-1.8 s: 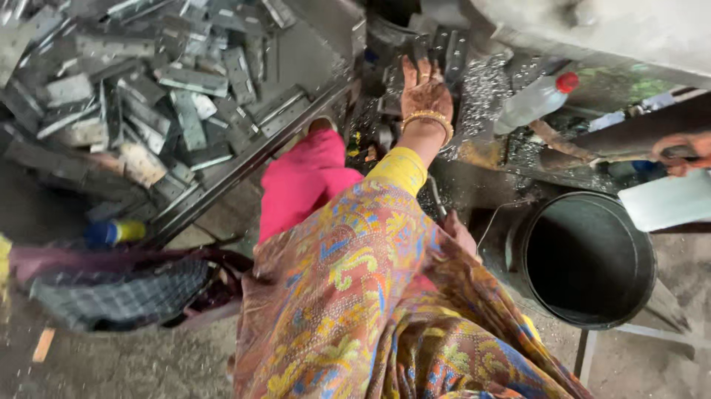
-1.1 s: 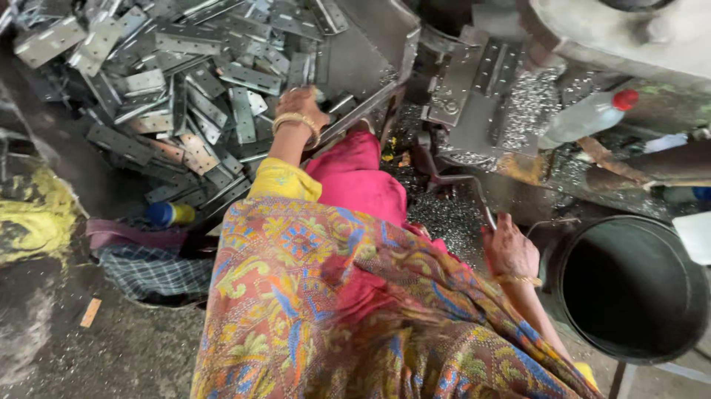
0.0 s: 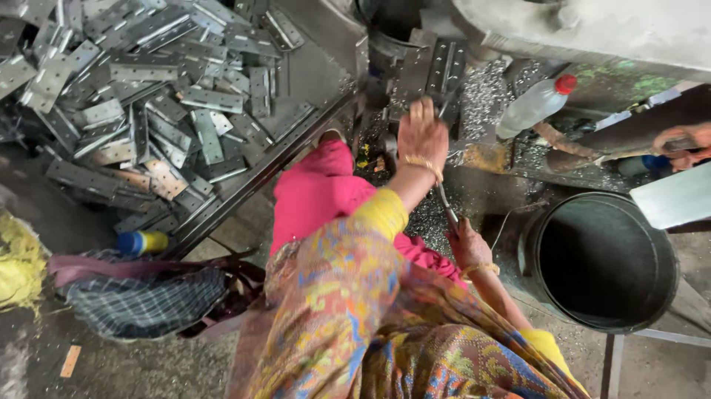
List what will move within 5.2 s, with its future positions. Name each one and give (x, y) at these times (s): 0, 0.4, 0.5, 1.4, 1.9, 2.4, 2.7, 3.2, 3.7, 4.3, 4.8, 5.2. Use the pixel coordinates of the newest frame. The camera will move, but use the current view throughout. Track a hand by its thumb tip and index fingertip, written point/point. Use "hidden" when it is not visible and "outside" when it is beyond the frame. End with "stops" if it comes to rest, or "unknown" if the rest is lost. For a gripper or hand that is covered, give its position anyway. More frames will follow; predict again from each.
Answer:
steel hinge: (440, 112) (438, 93) (440, 96) (448, 83) (448, 75) (450, 104) (438, 120) (437, 104) (442, 94) (442, 80) (436, 73) (453, 65)
left hand: (438, 123)/(430, 117) (431, 114)/(427, 110) (432, 121)/(429, 112) (433, 118)/(432, 105) (438, 120)/(434, 97) (457, 123)/(452, 112) (429, 143)/(428, 135) (427, 128)/(424, 120) (431, 120)/(429, 103) (428, 115)/(429, 97) (416, 102)/(421, 83) (302, 123)/(288, 92)
right hand: (447, 231)/(460, 221) (453, 227)/(464, 220) (446, 231)/(457, 227) (446, 229)/(458, 228) (448, 232)/(464, 224) (454, 227)/(468, 213) (460, 223)/(472, 206) (451, 234)/(465, 230) (448, 228)/(461, 225) (442, 230)/(455, 226) (447, 231)/(459, 225) (454, 229)/(467, 229)

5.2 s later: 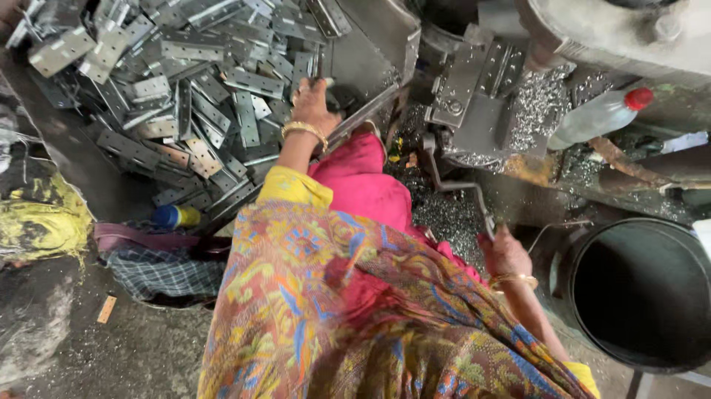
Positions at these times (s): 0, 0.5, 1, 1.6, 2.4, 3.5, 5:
bent metal lever handle: (480, 203) (471, 207) (481, 193) (465, 209) (466, 208) (477, 208) (467, 206)
steel hinge: (331, 100) (437, 95) (477, 103) (483, 91) (486, 76) (470, 114) (493, 86)
left hand: (335, 116)/(325, 84) (412, 93)/(417, 79) (469, 130)/(464, 119) (472, 124)/(471, 107) (477, 104)/(478, 81) (466, 138)/(460, 125) (468, 119)/(469, 105)
right hand: (481, 235)/(495, 236) (468, 235)/(481, 239) (480, 223)/(501, 223) (467, 233)/(481, 234) (467, 234)/(477, 234) (478, 228)/(496, 227) (467, 232)/(479, 238)

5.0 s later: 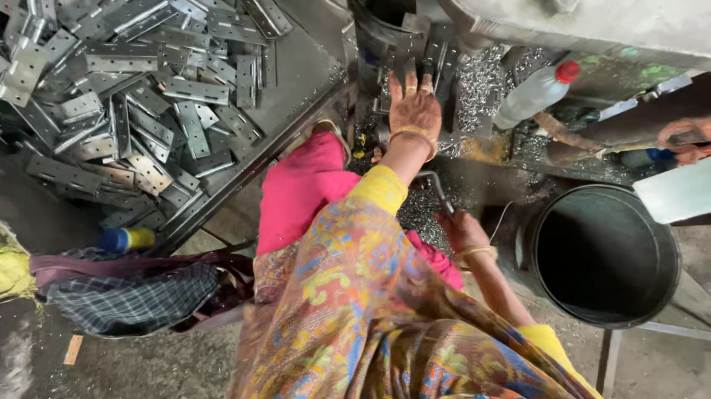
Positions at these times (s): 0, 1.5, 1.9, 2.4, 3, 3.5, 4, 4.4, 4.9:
bent metal lever handle: (439, 191) (453, 180) (453, 180) (445, 163) (445, 187) (438, 192) stops
steel hinge: (438, 69) (444, 50) (444, 50) (444, 50) (444, 50) (444, 50) hidden hidden hidden
steel hinge: (249, 80) (367, 111) (425, 142) (418, 98) (431, 93) (434, 85) (436, 72) (436, 65) (441, 60)
left hand: (426, 105)/(426, 91) (362, 116)/(358, 93) (422, 147)/(417, 129) (418, 121)/(416, 111) (428, 114)/(425, 99) (422, 114)/(422, 98) (426, 110)/(425, 94) (425, 107)/(424, 92) (428, 100)/(428, 82)
right hand: (441, 216)/(453, 221) (447, 202)/(470, 184) (429, 163)/(436, 138) (451, 180)/(465, 162) (443, 209)/(458, 213) (440, 212)/(451, 216) (433, 216)/(445, 219) (436, 221)/(447, 223) (439, 222)/(455, 219)

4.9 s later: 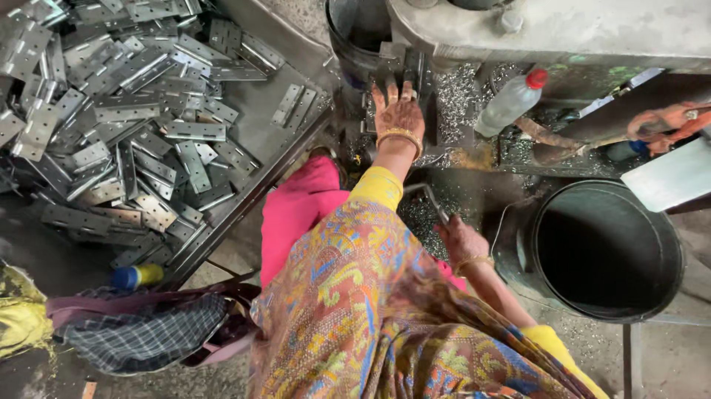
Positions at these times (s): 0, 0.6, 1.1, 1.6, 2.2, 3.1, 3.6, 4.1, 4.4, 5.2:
bent metal lever handle: (433, 202) (447, 193) (442, 196) (433, 199) (436, 195) (433, 192) (437, 202) (434, 198) (441, 189) (438, 192)
steel hinge: (418, 75) (428, 104) (416, 107) (412, 102) (417, 92) (418, 68) (418, 68) (418, 68) (418, 68) hidden
steel hinge: (294, 106) (294, 106) (294, 106) (294, 106) (294, 106) (285, 90) (299, 92) (423, 113) (412, 106) (409, 95)
left hand: (412, 112)/(411, 96) (440, 122)/(436, 111) (418, 133)/(412, 124) (411, 133)/(410, 118) (413, 119)/(409, 107) (325, 106)/(317, 96) (300, 110)/(287, 91) (418, 130)/(415, 125) (415, 131)/(408, 121) (411, 125)/(410, 114)
right hand: (437, 227)/(453, 222) (448, 206)/(465, 194) (443, 214)/(458, 215) (439, 218)/(452, 222) (442, 218)/(452, 219) (436, 219)/(449, 225) (438, 224)/(450, 229) (437, 224)/(452, 222) (444, 212)/(460, 211) (439, 214)/(451, 217)

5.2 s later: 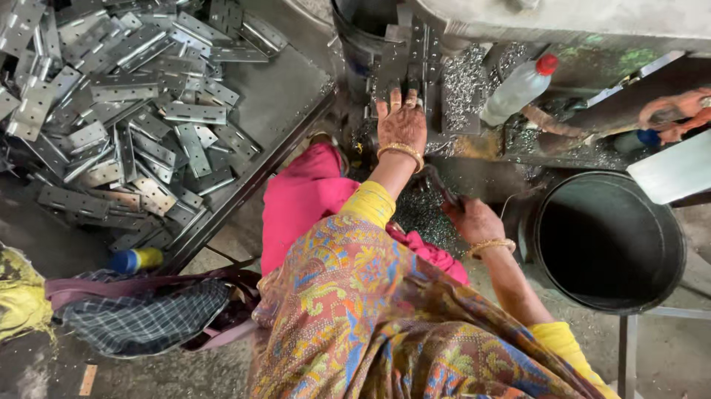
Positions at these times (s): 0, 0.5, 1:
steel hinge: (416, 86) (423, 69) (426, 61)
left hand: (415, 117)/(414, 106) (420, 102)/(418, 87) (420, 93)/(419, 79)
right hand: (442, 209)/(454, 212) (441, 214)/(455, 221) (438, 221)/(452, 226)

